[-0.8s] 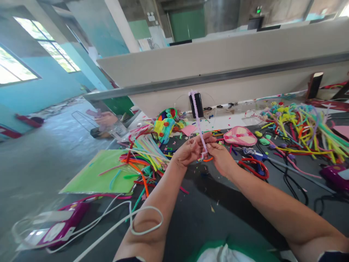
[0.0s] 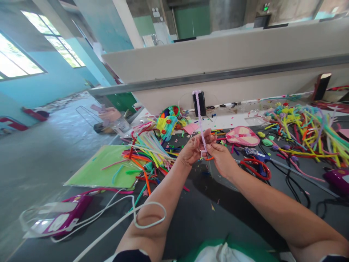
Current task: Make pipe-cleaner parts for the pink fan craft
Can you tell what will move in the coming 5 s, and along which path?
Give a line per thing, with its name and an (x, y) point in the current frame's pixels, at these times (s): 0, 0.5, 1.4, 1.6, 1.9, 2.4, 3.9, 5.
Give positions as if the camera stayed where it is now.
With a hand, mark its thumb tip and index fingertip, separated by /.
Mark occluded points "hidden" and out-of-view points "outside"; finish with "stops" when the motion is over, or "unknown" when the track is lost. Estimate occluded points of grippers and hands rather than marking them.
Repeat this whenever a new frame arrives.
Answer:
wire fan frame with lavender pipe cleaner: (200, 122) (201, 122) (202, 123) (204, 123) (205, 123) (197, 117) (215, 122) (208, 121)
left hand: (200, 138)/(210, 129) (198, 139)/(210, 133) (198, 140)/(211, 136) (199, 140)/(212, 137) (201, 143)/(214, 137) (197, 138)/(206, 130) (207, 146)/(203, 151) (202, 145)/(202, 148)
right hand: (206, 145)/(204, 151) (205, 146)/(202, 152) (217, 134)/(213, 131) (216, 136)/(212, 133) (216, 136)/(211, 133) (208, 145)/(208, 144) (207, 146)/(207, 147) (207, 148)/(209, 150)

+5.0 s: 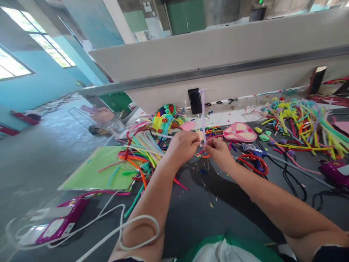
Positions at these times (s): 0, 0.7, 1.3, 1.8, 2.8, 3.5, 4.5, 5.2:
wire fan frame with lavender pipe cleaner: (203, 118) (214, 109) (203, 113) (197, 117) (192, 125) (208, 107) (209, 103) (212, 107)
left hand: (198, 143)/(199, 146) (180, 125)/(179, 118) (196, 134)/(203, 127) (172, 122)/(150, 103) (180, 122)/(180, 119) (188, 141)/(191, 127) (210, 138)/(209, 146) (207, 132)/(207, 136)
right hand: (204, 146)/(206, 148) (209, 138)/(211, 140) (204, 143)/(207, 144) (206, 147)/(209, 146) (203, 152)/(205, 152) (210, 138)/(213, 139) (212, 135)/(214, 137) (208, 137)/(211, 132)

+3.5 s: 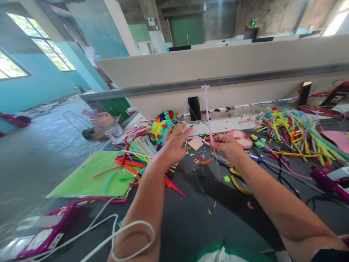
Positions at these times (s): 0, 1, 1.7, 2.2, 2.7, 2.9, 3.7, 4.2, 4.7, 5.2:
left hand: (188, 147)/(192, 133) (210, 143)/(208, 151) (207, 138)/(206, 141) (206, 138)/(205, 140) (208, 140)/(207, 142) (209, 141)/(208, 144) (203, 137)/(202, 140) (202, 138)/(205, 141) (205, 140)/(204, 142) (206, 141)/(205, 142)
right hand: (210, 144)/(212, 144) (211, 141)/(213, 143) (208, 142)/(210, 138) (209, 141)/(208, 142) (212, 140)/(212, 143) (214, 140)/(214, 144) (212, 139)/(209, 139) (209, 142)/(210, 141) (209, 142)/(210, 141) (209, 143)/(208, 143)

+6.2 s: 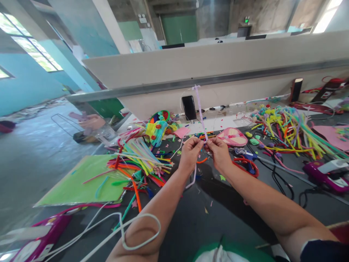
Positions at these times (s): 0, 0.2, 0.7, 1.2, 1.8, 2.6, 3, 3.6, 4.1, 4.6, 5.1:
wire fan frame with lavender pipe cleaner: (201, 114) (199, 113) (198, 115) (196, 114) (184, 115) (186, 118) (188, 119) (202, 119) (206, 121) (206, 123) (207, 125)
left hand: (204, 142)/(202, 144) (204, 143)/(204, 146) (205, 144)/(205, 146) (199, 140)/(202, 139) (198, 139)/(197, 140) (199, 140)/(198, 142) (199, 139)/(197, 142) (205, 145)/(202, 144) (206, 147)/(204, 147) (205, 148)/(203, 148) (207, 150)/(205, 150)
right hand: (207, 141)/(208, 143) (207, 142)/(209, 143) (207, 142)/(209, 144) (205, 142)/(207, 142) (199, 148)/(201, 146) (199, 150)/(200, 149) (197, 150)/(198, 148) (222, 124)/(217, 125) (223, 124)/(220, 127) (225, 123)/(220, 124) (224, 123)/(221, 123)

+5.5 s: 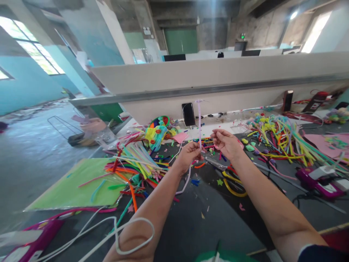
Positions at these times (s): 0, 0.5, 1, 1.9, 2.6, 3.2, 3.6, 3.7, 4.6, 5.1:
wire fan frame with lavender pipe cleaner: (200, 126) (202, 127) (201, 126) (202, 127) (202, 128) (209, 131) (208, 129) (206, 129) (193, 138) (190, 138)
left hand: (202, 149)/(202, 149) (205, 150)/(205, 150) (207, 149)/(206, 150) (208, 151)/(207, 151) (206, 150)/(206, 150) (207, 151)/(207, 152) (206, 150)/(205, 151) (205, 149)/(204, 150) (178, 135)/(181, 136) (175, 134)/(177, 134)
right hand: (217, 133)/(215, 130) (213, 137)/(214, 134) (213, 137)/(214, 133) (214, 137)/(214, 133) (215, 136)/(213, 131) (225, 128)/(223, 124) (224, 128)/(220, 125) (219, 131)/(216, 127) (198, 152)/(199, 151) (196, 158)/(195, 153)

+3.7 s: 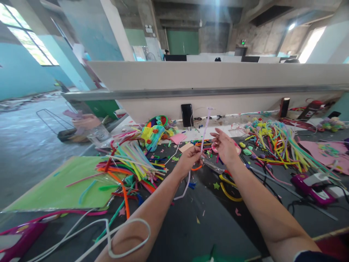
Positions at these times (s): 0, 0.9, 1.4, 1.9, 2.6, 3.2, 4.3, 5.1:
wire fan frame with lavender pipe cleaner: (205, 132) (192, 140) (189, 140) (194, 138) (193, 137) (192, 137) (188, 138) (189, 139)
pink and cream woven fan: (236, 148) (236, 148) (236, 148) (236, 148) (236, 148) (236, 148) hidden (216, 137)
left hand: (203, 152)/(203, 153) (177, 137)/(180, 138) (174, 136)/(175, 135) (193, 148)/(192, 150) (192, 150)/(191, 151) (195, 149)/(196, 147) stops
right hand: (219, 134)/(215, 130) (196, 155)/(197, 154) (194, 161)/(193, 155) (196, 158)/(195, 153) (194, 160)/(194, 156) (191, 162)/(191, 158) unknown

